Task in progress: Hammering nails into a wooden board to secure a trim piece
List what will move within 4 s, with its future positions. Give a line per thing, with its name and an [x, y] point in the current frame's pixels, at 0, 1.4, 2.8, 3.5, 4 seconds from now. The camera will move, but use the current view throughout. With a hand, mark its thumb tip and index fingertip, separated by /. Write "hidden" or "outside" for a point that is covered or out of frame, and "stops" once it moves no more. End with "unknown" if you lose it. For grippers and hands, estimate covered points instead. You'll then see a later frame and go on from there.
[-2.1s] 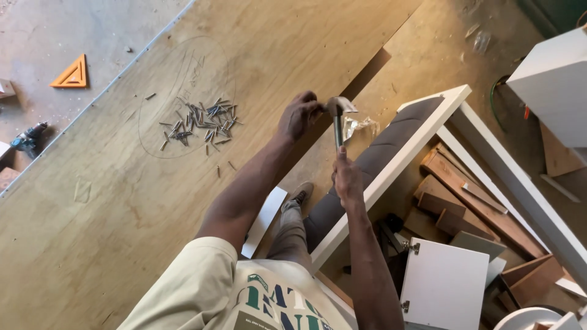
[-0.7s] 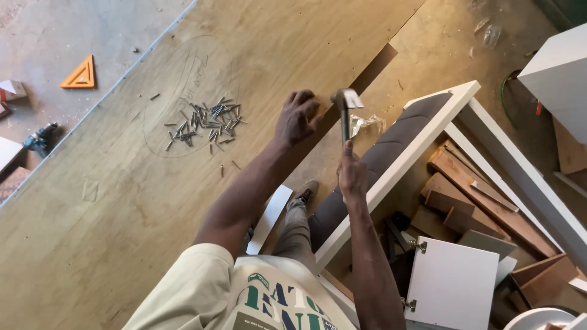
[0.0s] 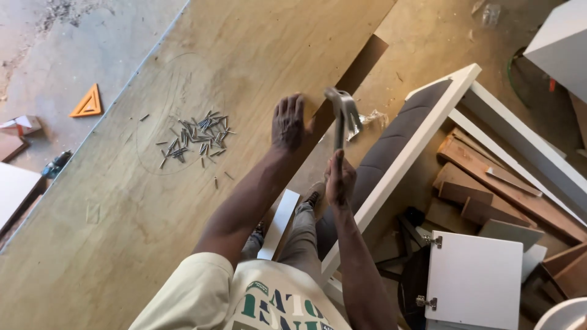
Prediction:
claw hammer: [340, 126] [332, 124] [320, 255] [338, 247] [343, 254]
small metal nail: hidden hidden [189, 100] [282, 150] [285, 149]
left hand: [311, 119]/[303, 97] [294, 151]/[288, 127] [192, 103]/[189, 95] [283, 149]/[282, 143] [284, 151]/[285, 149]
right hand: [341, 147]/[329, 174] [336, 149]/[325, 178] [303, 265]/[315, 275] [326, 261]/[331, 269] [328, 265]/[337, 277]

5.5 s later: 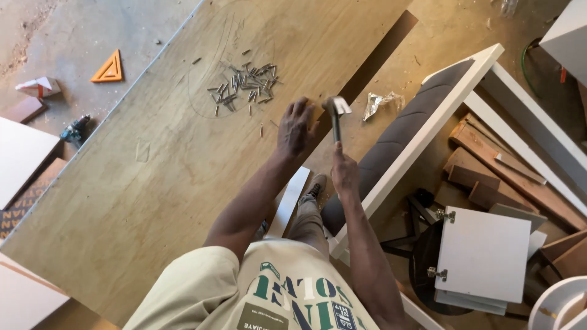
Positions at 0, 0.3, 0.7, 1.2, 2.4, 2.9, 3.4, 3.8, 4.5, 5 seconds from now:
claw hammer: [336, 124] [349, 125] [336, 120] [336, 131] [368, 249] [364, 245] [357, 251] [360, 245] [345, 191] [328, 151]
left hand: [318, 124]/[315, 106] [313, 126]/[311, 110] [301, 145]/[303, 130] [211, 247]/[212, 233] [276, 116]/[268, 125] [265, 123]/[266, 123] [270, 118]/[274, 116] [309, 130]/[310, 131] stops
right hand: [337, 156]/[336, 163] [343, 145]/[331, 169] [342, 140]/[332, 163] [340, 141]/[340, 170] [362, 261]/[343, 275] [362, 257]/[340, 271] [354, 263]/[333, 273] [356, 258]/[338, 275] [345, 208]/[329, 228] [331, 171]/[320, 193]

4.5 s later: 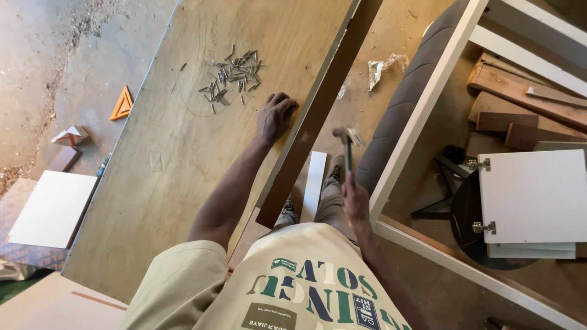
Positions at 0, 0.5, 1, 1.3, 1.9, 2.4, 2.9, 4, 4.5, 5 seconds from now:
claw hammer: [349, 156] [320, 119] [319, 121] [322, 120] [312, 122] [315, 118] [347, 171] [366, 205] [332, 221] [302, 200]
left hand: [296, 106]/[296, 107] [295, 107]/[295, 107] [294, 107]/[294, 108] [293, 107]/[294, 108] [283, 111]/[288, 102] [281, 107]/[286, 103] [254, 105]/[258, 97] [262, 147]/[264, 140] [272, 149]/[272, 148] [273, 149]/[272, 148]
right hand: [351, 172]/[341, 197] [327, 138]/[323, 163] [323, 141]/[321, 163] [325, 141]/[323, 167] [321, 154]/[321, 153] [321, 142]/[320, 157] [351, 194]/[350, 215] [372, 218]/[373, 244] [331, 249]/[334, 234] [306, 222]/[307, 247]

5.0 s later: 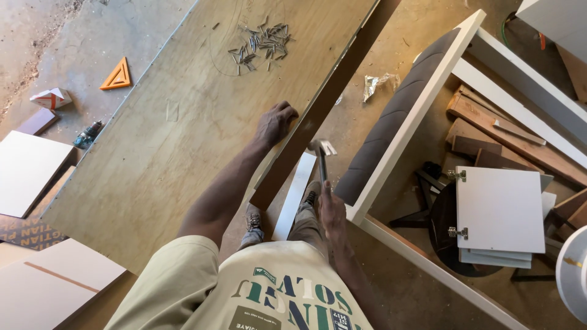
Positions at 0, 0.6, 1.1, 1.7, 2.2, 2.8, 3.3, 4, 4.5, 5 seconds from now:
claw hammer: [323, 165] [312, 131] [318, 128] [306, 133] [311, 127] [338, 197] [369, 180] [322, 213] [328, 220] [326, 218]
small metal nail: hidden hidden hidden hidden hidden hidden hidden [300, 228] [292, 216] [272, 154]
left hand: [296, 118]/[296, 117] [297, 118]/[297, 117] [294, 120]/[295, 117] [287, 116]/[288, 108] [287, 117]/[288, 109] [270, 68]/[265, 67] [317, 158]/[321, 154] [297, 234]/[304, 226] [289, 216]/[294, 214] [274, 153]/[272, 153]
right hand: [325, 185]/[320, 212] [317, 149]/[314, 175] [321, 147]/[314, 175] [308, 153]/[306, 175] [308, 151]/[309, 161] [341, 212]/[342, 232] [355, 192]/[353, 205] [300, 234]/[298, 244] [303, 240]/[297, 250] [308, 236]/[304, 251]

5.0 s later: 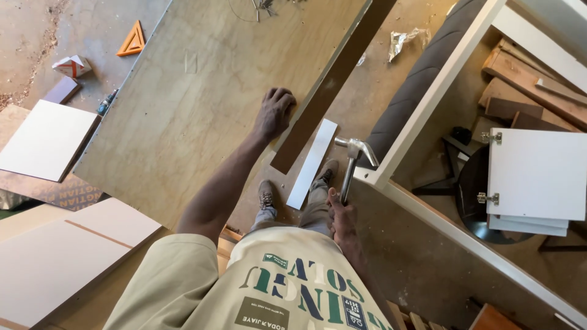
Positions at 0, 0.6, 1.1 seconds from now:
claw hammer: [350, 171] [319, 115] [316, 124]
right hand: [331, 189]/[327, 205] [323, 139]/[313, 162] [318, 142]/[315, 159]

